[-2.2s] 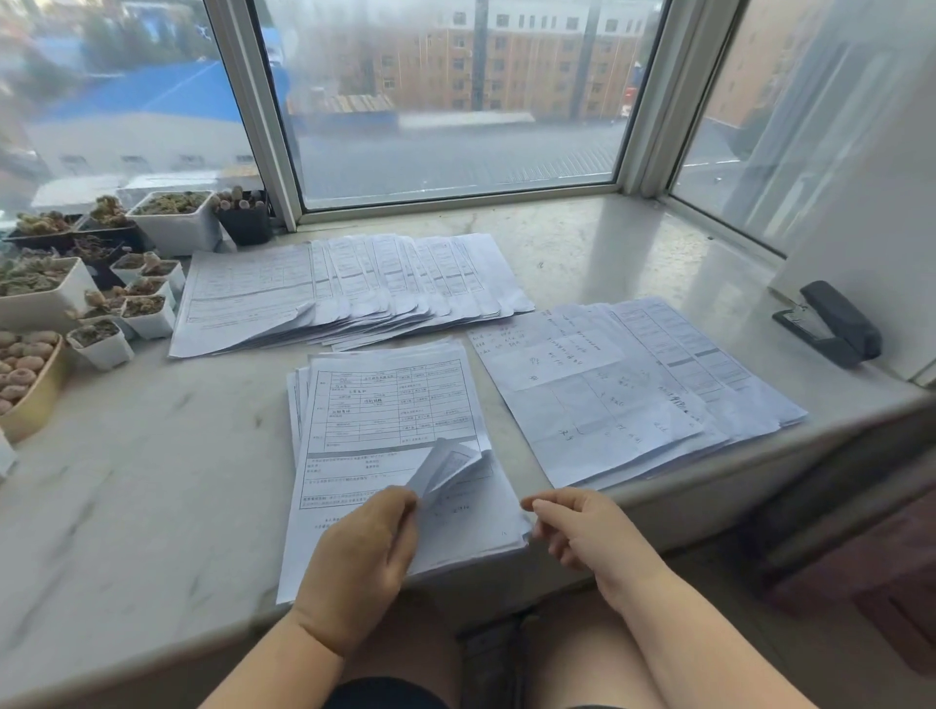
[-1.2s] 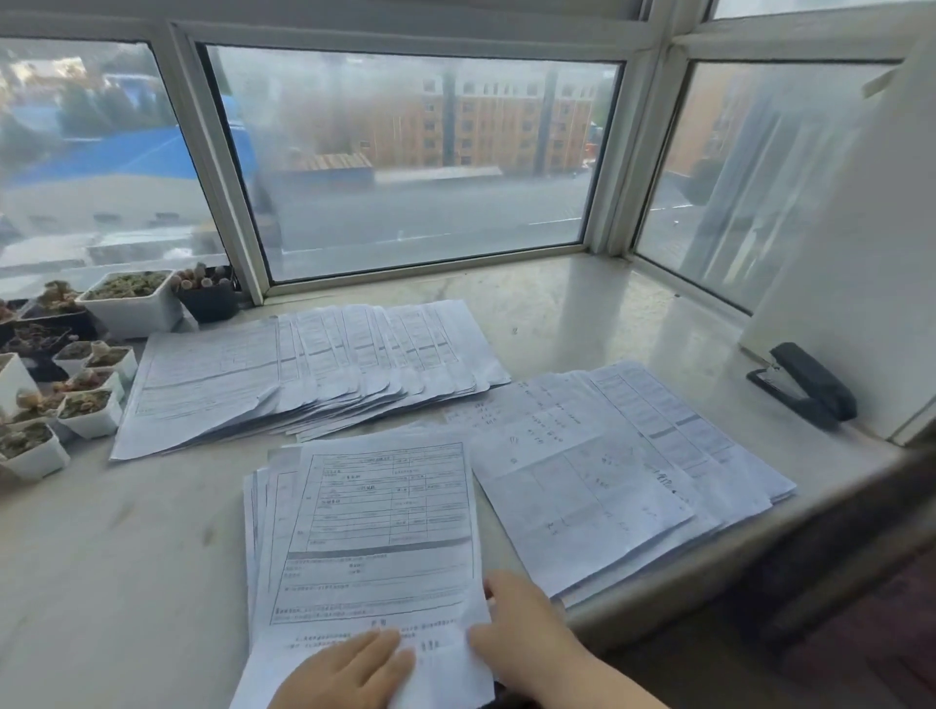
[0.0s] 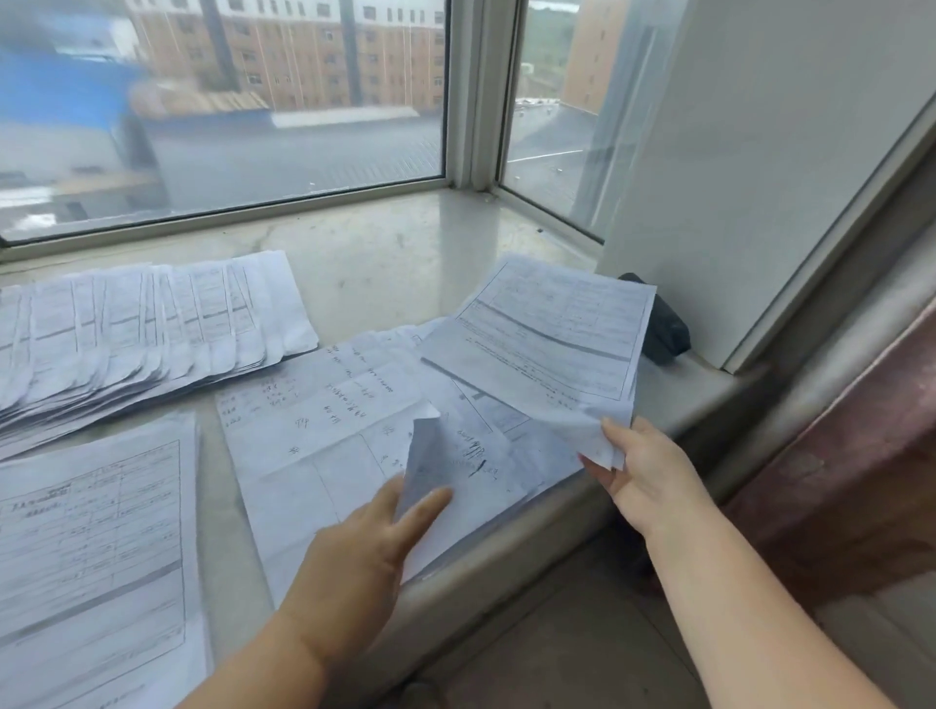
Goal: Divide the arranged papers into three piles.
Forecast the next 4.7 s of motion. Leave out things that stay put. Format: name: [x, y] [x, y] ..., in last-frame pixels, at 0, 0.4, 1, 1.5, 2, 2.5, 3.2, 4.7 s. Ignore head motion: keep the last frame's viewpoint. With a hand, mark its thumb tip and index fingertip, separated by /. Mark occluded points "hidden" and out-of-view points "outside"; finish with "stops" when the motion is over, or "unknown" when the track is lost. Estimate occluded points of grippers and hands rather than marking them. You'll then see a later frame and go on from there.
printed form set: [548, 344] [524, 366] [534, 367] [533, 367] [533, 367] [531, 365] [532, 366] [453, 429]
paper pile with handwritten top sheet: [373, 446] [376, 444] [368, 446] [366, 446] [366, 446] [369, 445] [368, 447] [304, 435]
left hand: [380, 570]/[438, 490] [438, 558]/[411, 546] [437, 549]/[419, 534] [438, 569]/[420, 526] [401, 552]/[440, 487] [408, 552]/[424, 475] [425, 583]/[431, 452] [368, 518]/[325, 502]
right hand: [598, 417]/[587, 400] [563, 435]/[549, 419] [568, 434]/[558, 419] [567, 436]/[557, 419] [568, 436]/[558, 419] [568, 435]/[558, 419] [568, 436]/[560, 419] [568, 428]/[533, 428]

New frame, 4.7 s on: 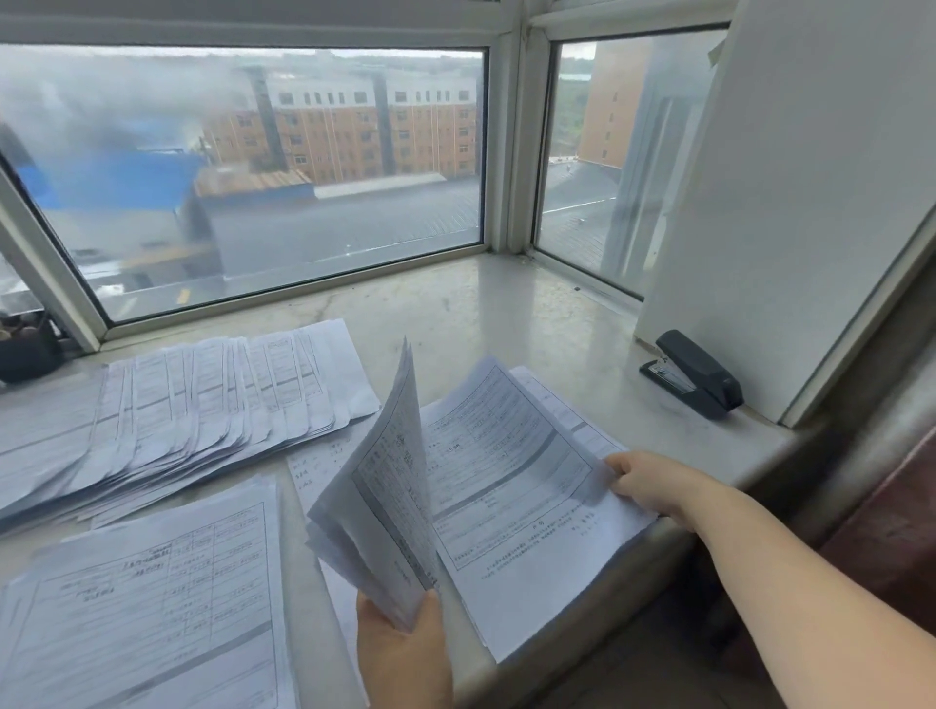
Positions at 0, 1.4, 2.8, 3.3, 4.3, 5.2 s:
printed form sheet: [154, 636] [154, 636] [202, 652] [270, 586] [189, 343] [224, 320]
paper pile with handwritten top sheet: [373, 497] [529, 453] stops
fanned pile of printed forms: [168, 409] [168, 409] [168, 409] [168, 409] [83, 477] [70, 459]
left hand: [441, 582]/[401, 565] outside/[268, 702] outside outside outside [10, 509]/outside
right hand: [627, 488]/[591, 488] outside outside [279, 686]/[237, 692] [154, 411]/[140, 397] [166, 394]/[151, 380]

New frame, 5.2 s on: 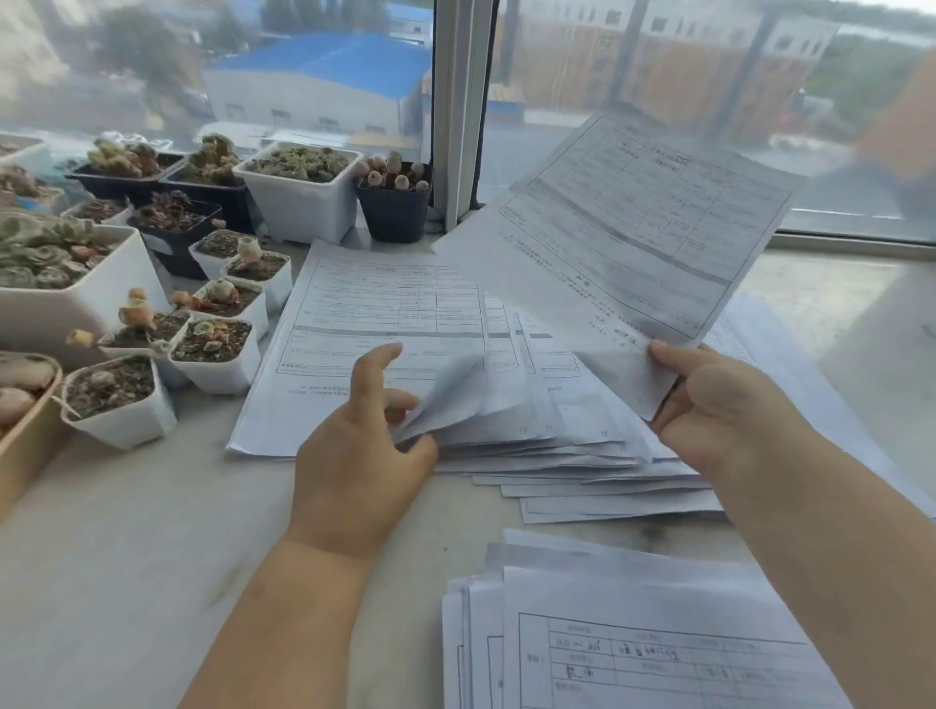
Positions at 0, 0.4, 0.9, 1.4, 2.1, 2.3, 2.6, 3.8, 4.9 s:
printed form sheet: [629, 249] [654, 270] [650, 167] [445, 260] [539, 314] [448, 325] [457, 360] hidden hidden
printed form set: [665, 651] [665, 651] [665, 651] [665, 651] [665, 651] [665, 651] [665, 651] [665, 651] outside
fanned pile of printed forms: [453, 373] [433, 350] [470, 352] [430, 355] [327, 318] [312, 309] [390, 328] [465, 305] [465, 305]
left hand: [425, 433]/[408, 352] [348, 394]/[347, 421] [424, 448]/[426, 439] [443, 440]/[426, 402] [278, 390]/[291, 410] [286, 369]/[295, 383] [367, 381]/[379, 362] unknown
right hand: [637, 351]/[634, 325] [721, 362]/[710, 342] [642, 290]/[630, 269] [494, 352]/[469, 340] [645, 361]/[619, 348] [553, 363]/[529, 354] [485, 386]/[473, 381] outside outside

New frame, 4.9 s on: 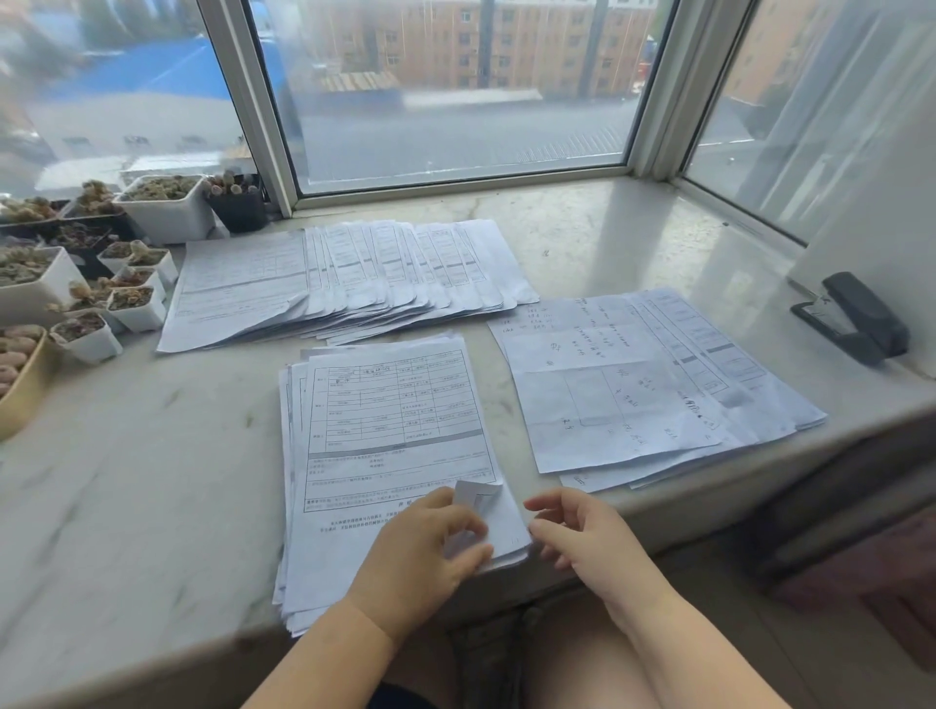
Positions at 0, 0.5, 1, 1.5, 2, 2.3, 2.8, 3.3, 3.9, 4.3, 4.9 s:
printed form set: [395, 456] [395, 457] [394, 459] [393, 458] [402, 457] [580, 346] [858, 265] [759, 303] [721, 286] [796, 270] [739, 369]
paper pile with handwritten top sheet: [643, 383] [643, 383] [643, 383] [643, 383] [643, 383] [643, 383] [643, 383] [525, 399] [539, 394] [543, 387] [584, 373]
left hand: [500, 548]/[490, 529] [496, 551]/[490, 535] [476, 526]/[462, 540] [470, 500]/[459, 514] [462, 565]/[481, 510] [575, 453]/[552, 373] [752, 451]/[712, 390] [725, 427]/[715, 404] [775, 438]/[720, 400] [689, 394]/[688, 380] [707, 404]/[703, 351]
right hand: [532, 526]/[523, 509] [532, 525]/[522, 509] [519, 517]/[510, 532] [501, 513]/[505, 522] [495, 504]/[484, 496] [667, 409]/[651, 386] [912, 361]/[902, 339] [825, 364]/[820, 349] [789, 350]/[779, 330] [854, 332]/[854, 309] [808, 381]/[788, 372]

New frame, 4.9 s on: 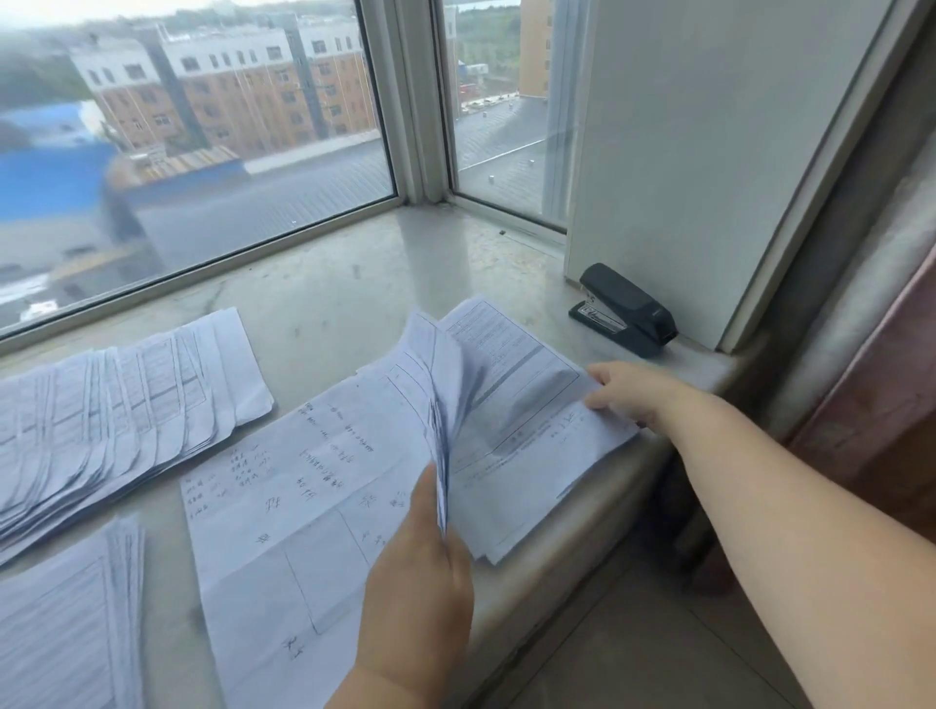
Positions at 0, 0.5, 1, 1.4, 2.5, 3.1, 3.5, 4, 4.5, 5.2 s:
printed form set: [51, 629] [51, 629] [51, 629] [51, 629] [162, 672] [162, 670] [157, 672] [178, 666] [391, 273] [315, 283]
paper pile with handwritten top sheet: [344, 490] [383, 500] stops
left hand: [448, 518]/[425, 445] [473, 529]/[426, 443] outside outside outside outside outside outside outside [154, 495]/[154, 487]
right hand: [591, 406]/[568, 402] [522, 454]/[508, 443] outside outside outside outside outside outside [347, 364]/[337, 366] [279, 321]/[270, 321]

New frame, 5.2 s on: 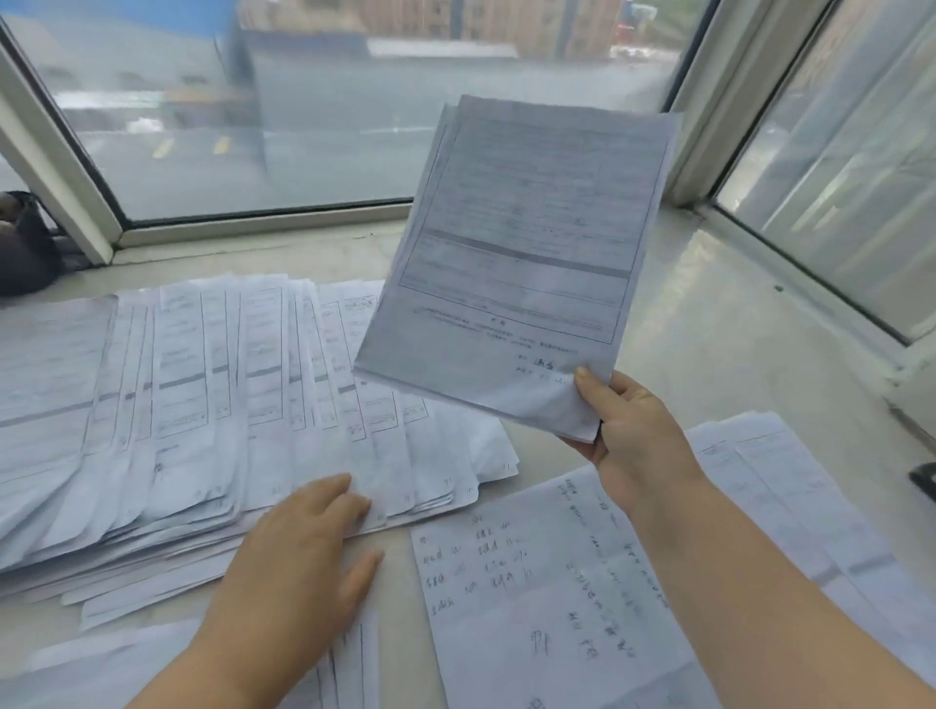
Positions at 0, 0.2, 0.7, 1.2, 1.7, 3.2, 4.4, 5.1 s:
printed form set: [519, 263] [444, 262] [334, 275] [217, 314] [239, 309] [232, 281] [210, 487] hidden
fanned pile of printed forms: [205, 409] [205, 409] [205, 409] [141, 433] [139, 426] [146, 412] [170, 406] [188, 405]
left hand: [376, 551]/[366, 526] [369, 527]/[366, 524] [213, 517]/[234, 504] [224, 522]/[217, 478] [222, 505]/[216, 494] [159, 542]/[141, 404] [38, 531]/[128, 426] [90, 546]/[142, 446]
right hand: [575, 368]/[563, 363] [514, 360]/[500, 354] [400, 377]/[374, 350] [277, 404]/[272, 382] [310, 398]/[301, 373] [308, 377]/[298, 355] [267, 466]/[259, 468] [331, 419]/[313, 457]

